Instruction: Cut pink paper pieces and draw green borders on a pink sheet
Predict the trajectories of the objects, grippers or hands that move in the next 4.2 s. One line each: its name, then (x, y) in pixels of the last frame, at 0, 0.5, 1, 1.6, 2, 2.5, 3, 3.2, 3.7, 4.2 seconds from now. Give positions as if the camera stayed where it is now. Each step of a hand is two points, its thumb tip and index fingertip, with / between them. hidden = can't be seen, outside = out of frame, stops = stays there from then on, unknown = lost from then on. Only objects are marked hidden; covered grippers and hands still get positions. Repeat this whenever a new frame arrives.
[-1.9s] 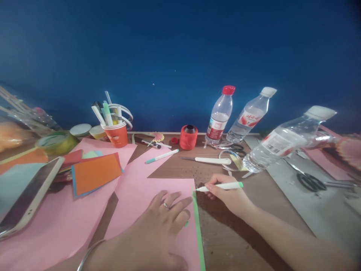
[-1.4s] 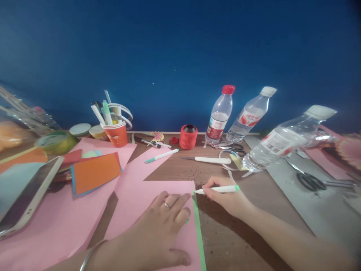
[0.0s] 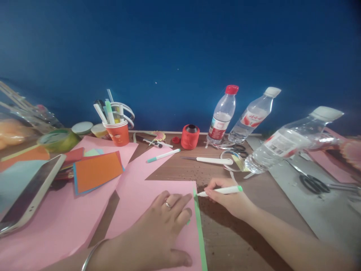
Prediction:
white marker with green end: (221, 191) (220, 187) (221, 188) (219, 188) (219, 187) (218, 185) (217, 183) (217, 183) (220, 186) (220, 185)
left hand: (192, 266)/(188, 220) (192, 267)/(188, 220) (190, 267)/(187, 220) (192, 255)/(186, 220) (191, 256)/(186, 220) (186, 255)/(185, 217) stops

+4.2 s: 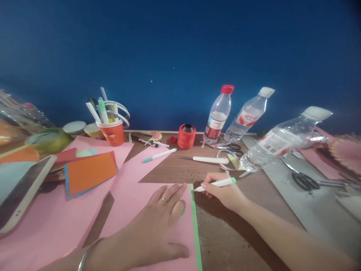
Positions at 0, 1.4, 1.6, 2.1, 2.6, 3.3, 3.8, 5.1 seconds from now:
white marker with green end: (215, 184) (214, 183) (214, 182) (214, 182) (213, 183) (216, 183) (211, 186) (214, 193)
pink sheet with green border: (152, 233) (150, 232) (150, 232) (150, 233) (150, 234) (150, 232) (151, 217) (153, 220)
left hand: (183, 257)/(181, 216) (184, 258)/(181, 217) (184, 258)/(181, 217) (184, 259)/(181, 215) (185, 259)/(182, 215) (186, 247)/(182, 209) (182, 220)/(180, 189) (182, 227)/(178, 203)
right hand: (202, 184)/(206, 190) (202, 180)/(206, 187) (201, 181)/(205, 187) (200, 180)/(203, 187) (200, 181)/(203, 187) (202, 181)/(206, 186) (201, 186)/(203, 187) (204, 195)/(208, 199)

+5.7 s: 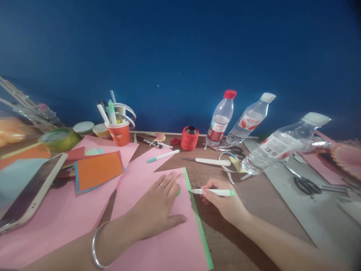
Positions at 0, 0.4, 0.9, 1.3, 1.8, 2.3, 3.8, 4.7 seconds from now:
white marker with green end: (213, 192) (216, 194) (216, 198) (217, 200) (217, 202) (217, 199) (219, 206) (217, 199)
left hand: (183, 218)/(179, 197) (184, 219)/(179, 195) (183, 218)/(180, 192) (183, 218)/(180, 191) (183, 218)/(180, 190) (183, 210)/(177, 185) stops
right hand: (203, 191)/(206, 196) (206, 195)/(209, 200) (207, 200)/(210, 204) (207, 201)/(210, 206) (208, 204)/(211, 209) (207, 201)/(211, 206) (211, 209)/(214, 214) (207, 199)/(210, 206)

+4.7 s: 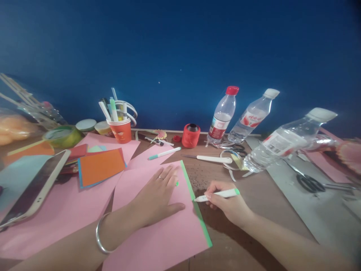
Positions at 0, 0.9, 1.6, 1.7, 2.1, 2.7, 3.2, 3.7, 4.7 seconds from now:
white marker with green end: (218, 196) (218, 196) (220, 201) (219, 197) (220, 202) (220, 203) (220, 209) (233, 180) (237, 175)
pink sheet with green border: (155, 205) (150, 201) (151, 201) (150, 201) (151, 201) (151, 202) (150, 201) (161, 202) (168, 201)
left hand: (184, 206)/(178, 181) (180, 196)/(174, 171) (180, 196)/(175, 170) (180, 196)/(175, 171) (180, 197)/(175, 171) (180, 197)/(175, 171) (179, 196)/(176, 169) (179, 202)/(173, 186) (175, 196)/(185, 180)
right hand: (208, 196)/(211, 203) (209, 200)/(213, 204) (210, 203)/(213, 207) (209, 201)/(213, 205) (213, 207)/(215, 211) (213, 208)/(215, 212) (214, 213)/(216, 216) (225, 180)/(227, 183) (228, 170)/(229, 173)

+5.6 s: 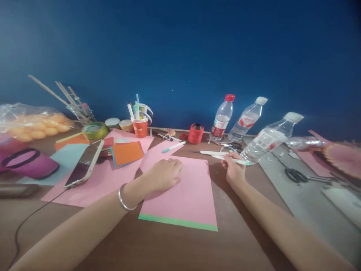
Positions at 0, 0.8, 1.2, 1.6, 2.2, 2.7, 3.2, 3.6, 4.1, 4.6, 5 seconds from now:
white marker with green end: (231, 159) (237, 155) (212, 172) (203, 169) (203, 155) (203, 161) stops
pink sheet with green border: (180, 187) (192, 200) (204, 206) (222, 195) (217, 186) stops
left hand: (177, 177)/(177, 174) (166, 206)/(171, 186) (185, 227)/(181, 209) (199, 241)/(198, 237) (186, 183)/(185, 174) (185, 182)/(186, 168) stops
right hand: (224, 156)/(224, 159) (229, 152)/(227, 154) (208, 179)/(205, 172) (199, 179)/(195, 169) (197, 151)/(194, 155) (195, 159)/(196, 164) (196, 159)/(197, 164) stops

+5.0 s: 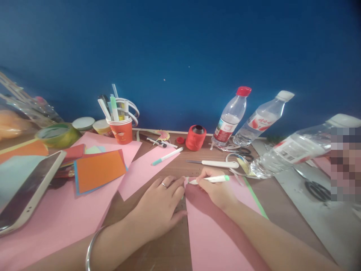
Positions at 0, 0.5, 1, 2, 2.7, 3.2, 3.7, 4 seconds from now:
white marker with green end: (209, 179) (210, 179) (211, 179) (213, 181) (211, 182) (250, 178) (211, 186) (210, 186)
left hand: (184, 211)/(186, 187) (184, 210)/(186, 188) (184, 210)/(186, 187) (184, 210)/(185, 189) (186, 213)/(185, 206) (176, 211)/(179, 215) (178, 211)/(181, 212) (179, 213)/(184, 207)
right hand: (198, 179)/(202, 186) (198, 178)/(201, 184) (199, 179)/(203, 185) (201, 183)/(205, 189) (195, 181)/(193, 178) (223, 179)/(226, 185) (195, 186)/(202, 192) (195, 183)/(203, 193)

